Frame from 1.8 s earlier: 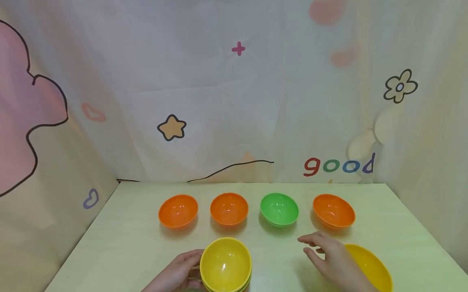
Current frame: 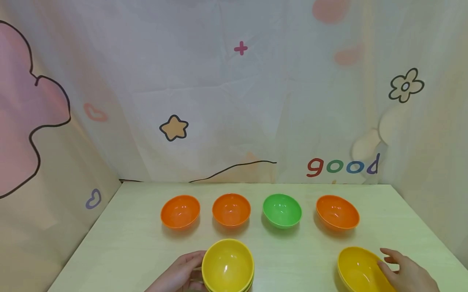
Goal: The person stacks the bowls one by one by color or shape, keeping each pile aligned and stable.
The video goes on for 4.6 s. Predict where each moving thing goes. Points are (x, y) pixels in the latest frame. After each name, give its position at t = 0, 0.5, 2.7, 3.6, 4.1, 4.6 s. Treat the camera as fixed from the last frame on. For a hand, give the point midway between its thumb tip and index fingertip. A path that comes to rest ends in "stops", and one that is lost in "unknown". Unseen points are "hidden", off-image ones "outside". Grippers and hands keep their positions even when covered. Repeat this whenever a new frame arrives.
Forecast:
yellow plastic bowl: (364, 272) (364, 272) (365, 273) (353, 265) (347, 259) (333, 254)
right hand: (369, 249) (370, 255) (372, 261) (358, 248) (352, 241) (339, 234)

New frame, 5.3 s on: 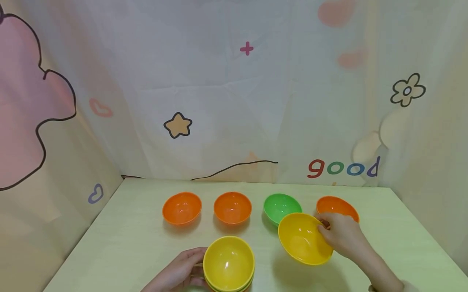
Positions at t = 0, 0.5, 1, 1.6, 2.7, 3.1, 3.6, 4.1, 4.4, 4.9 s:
yellow plastic bowl: (305, 239) (284, 235) (263, 238) (242, 245) (231, 256) (229, 258) stops
right hand: (311, 221) (292, 216) (272, 215) (253, 219) (243, 226) (241, 228) (240, 228) stops

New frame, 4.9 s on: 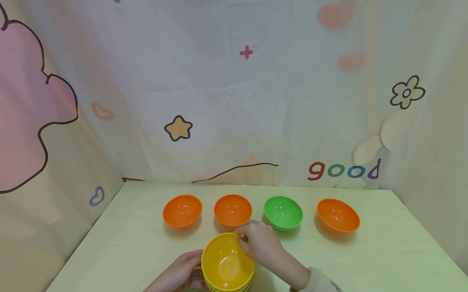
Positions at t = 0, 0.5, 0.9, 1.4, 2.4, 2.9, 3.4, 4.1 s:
right hand: (237, 232) (237, 233) (237, 233) (237, 232) (251, 227) (250, 236) (248, 241) (248, 245)

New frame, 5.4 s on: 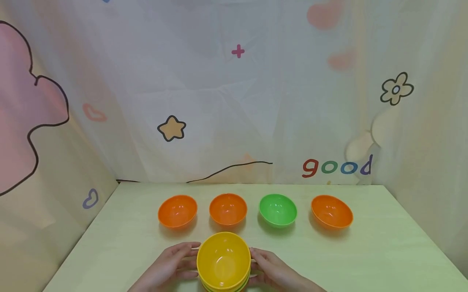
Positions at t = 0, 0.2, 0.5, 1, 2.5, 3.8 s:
left hand: (202, 239) (192, 234) (178, 230) (161, 220) (169, 203) (169, 206)

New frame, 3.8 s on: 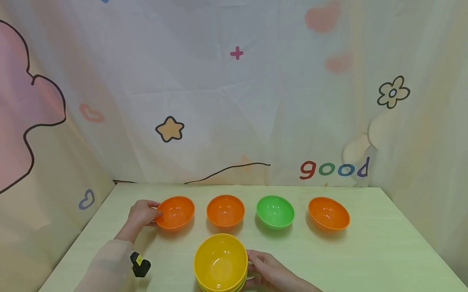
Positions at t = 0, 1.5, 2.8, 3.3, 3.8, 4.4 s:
orange plastic bowl: (175, 213) (172, 220) (183, 224) (189, 220) (202, 232) (214, 248)
left hand: (166, 207) (164, 211) (179, 206) (186, 202) (200, 210) (210, 222)

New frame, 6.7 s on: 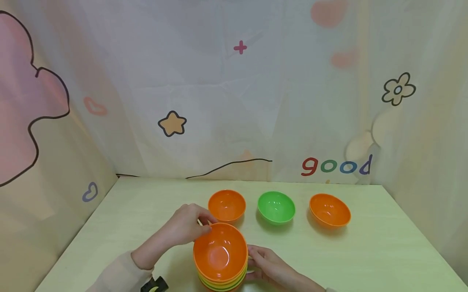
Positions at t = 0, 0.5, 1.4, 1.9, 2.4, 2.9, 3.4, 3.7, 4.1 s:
left hand: (216, 222) (217, 223) (217, 223) (217, 224) (213, 210) (207, 200) (208, 197) stops

